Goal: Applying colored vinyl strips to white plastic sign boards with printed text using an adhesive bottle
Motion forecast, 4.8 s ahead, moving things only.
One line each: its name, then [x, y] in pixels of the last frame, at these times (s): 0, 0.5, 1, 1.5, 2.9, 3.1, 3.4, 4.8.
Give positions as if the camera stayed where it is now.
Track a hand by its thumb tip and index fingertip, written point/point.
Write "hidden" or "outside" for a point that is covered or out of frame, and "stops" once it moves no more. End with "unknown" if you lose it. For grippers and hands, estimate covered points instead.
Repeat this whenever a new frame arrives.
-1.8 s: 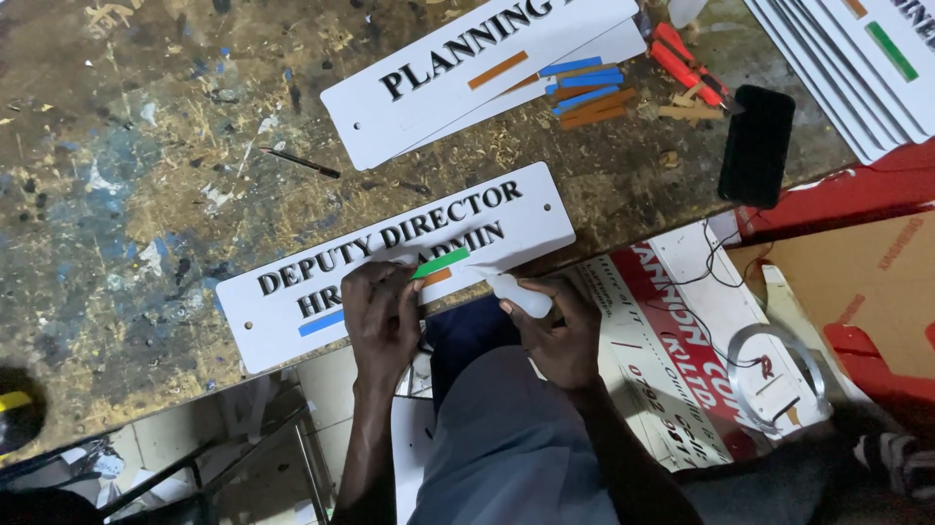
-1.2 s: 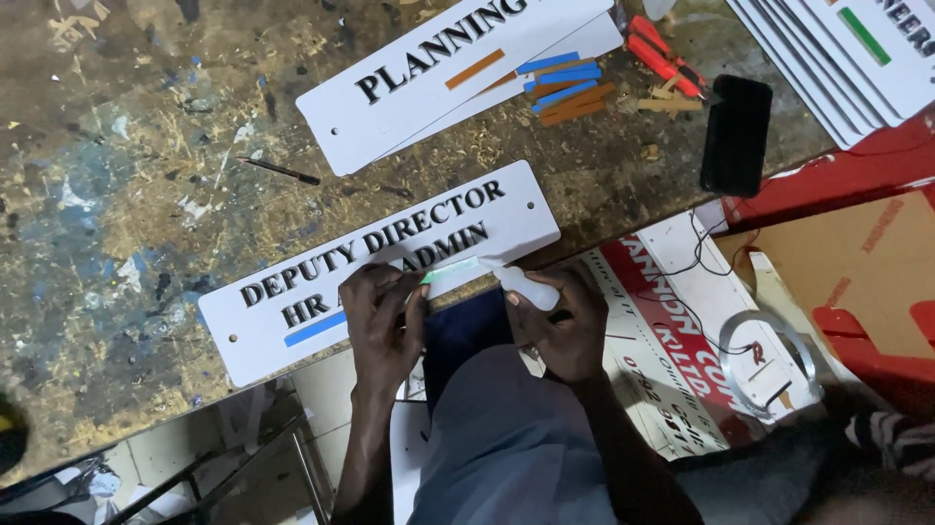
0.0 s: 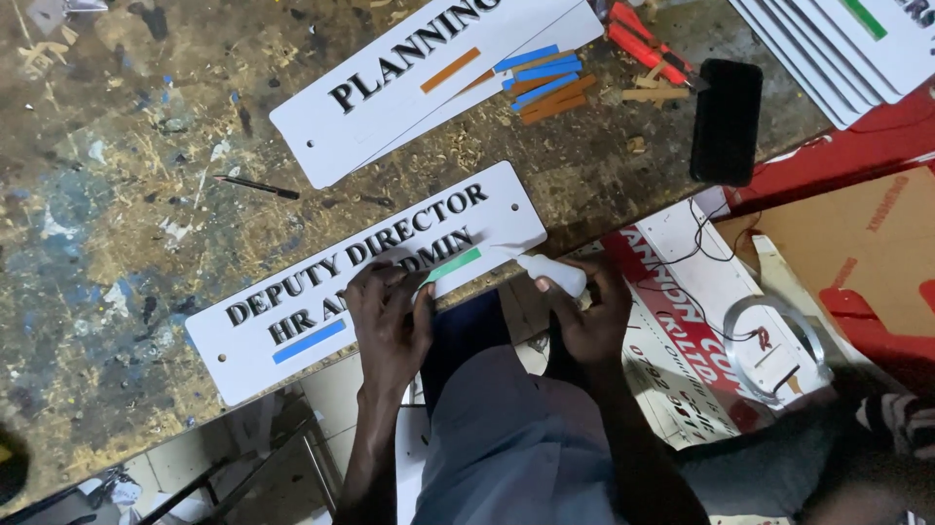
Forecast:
small white glue bottle: [557, 274] [584, 230] [581, 178] stops
green strip: [450, 265] [457, 266] [453, 262] [471, 258] [460, 259] stops
left hand: [430, 285]/[427, 274] [436, 284]/[433, 273] [435, 281]/[434, 270] [450, 275]/[450, 260] [428, 282]/[425, 274] stops
right hand: [544, 279]/[565, 262] [566, 241]/[591, 202] [598, 208]/[633, 187] [506, 246]/[485, 237] [494, 239]/[480, 237] stops

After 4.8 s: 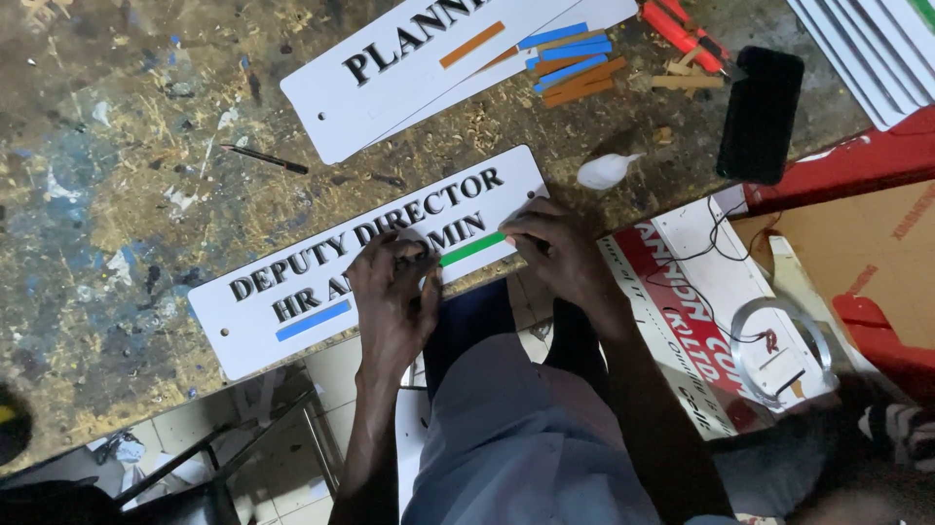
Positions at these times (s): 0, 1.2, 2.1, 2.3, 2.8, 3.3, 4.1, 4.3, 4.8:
right hand: [510, 229]/[495, 226] [508, 232]/[494, 227] [507, 231]/[498, 234] [506, 228]/[501, 236] [504, 229]/[502, 237] [507, 226]/[511, 232] [500, 246]/[500, 241] stops

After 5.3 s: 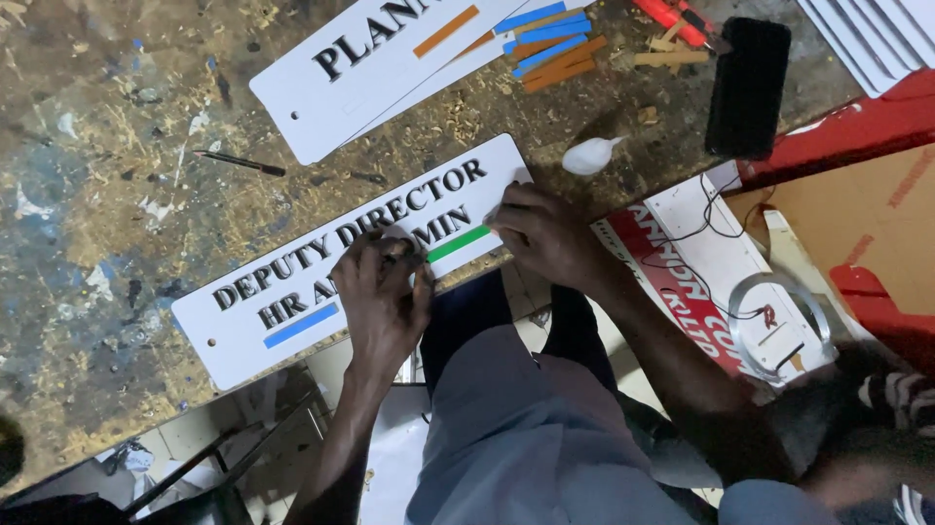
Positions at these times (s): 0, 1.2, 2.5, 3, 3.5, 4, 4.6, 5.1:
left hand: [421, 270]/[422, 268] [424, 269]/[429, 261] [440, 289]/[426, 262] [451, 294]/[428, 259] [440, 295]/[427, 253] [425, 285]/[429, 260] stops
right hand: [492, 218]/[502, 238] [494, 222]/[499, 235] [496, 278]/[482, 235] [499, 266]/[484, 232] [497, 253]/[484, 222] [499, 254]/[485, 214] [491, 260]/[479, 230] [486, 262]/[480, 227]

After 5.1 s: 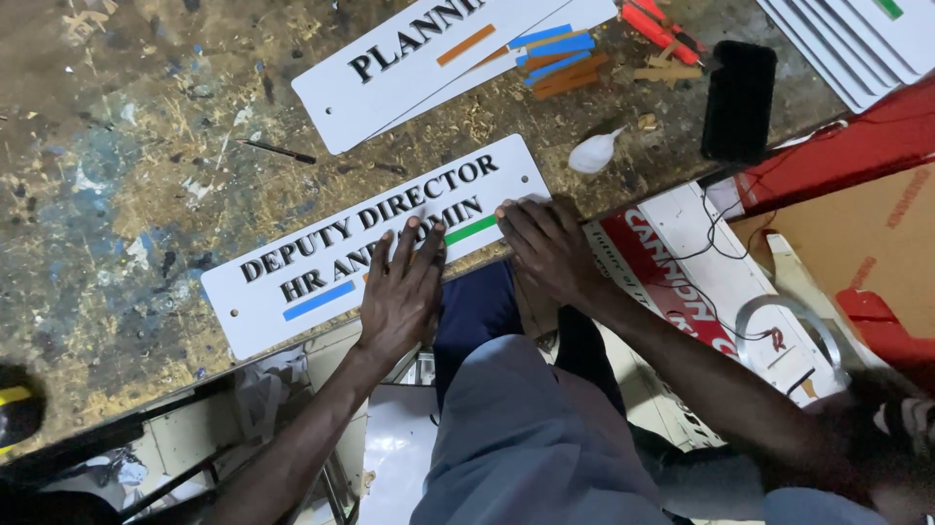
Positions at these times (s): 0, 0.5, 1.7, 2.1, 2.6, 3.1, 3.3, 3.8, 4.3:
left hand: [441, 270]/[445, 244] [442, 275]/[445, 244] [454, 272]/[445, 242] [445, 260]/[444, 243] [447, 263]/[443, 244] [451, 264]/[443, 249] [447, 257]/[444, 245] [444, 250]/[441, 241] [444, 250]/[442, 241]

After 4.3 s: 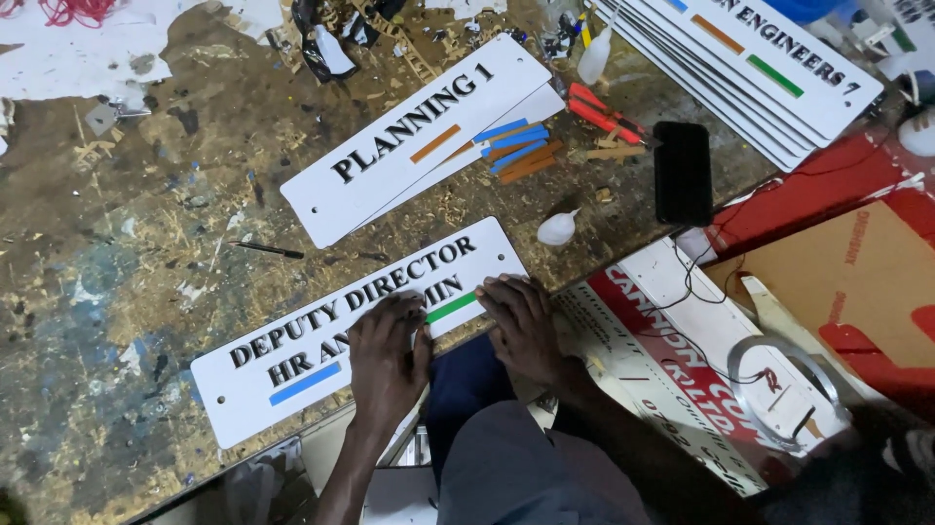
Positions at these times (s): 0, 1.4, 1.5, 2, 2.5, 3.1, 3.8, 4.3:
green strip: [451, 306] [450, 310] [450, 310] [456, 321] [461, 339] [685, 182] [866, 25] [819, 49]
white Deputy Director HR and Admin sign: [361, 328] [361, 328] [361, 328] [370, 337] [374, 344] [565, 117] outside outside
left hand: [426, 326]/[424, 317] [442, 334]/[426, 306] [446, 336]/[428, 305] [447, 356]/[435, 317] [427, 366]/[427, 341] [635, 198]/[646, 162] [828, 61]/[778, 21] [797, 59]/[747, 46]
right hand: [496, 318]/[475, 289] [494, 323]/[479, 289] [490, 328]/[480, 292] [546, 310]/[552, 280] [544, 303]/[526, 281] [772, 199]/[728, 202] [933, 70]/outside [876, 103]/[851, 105]

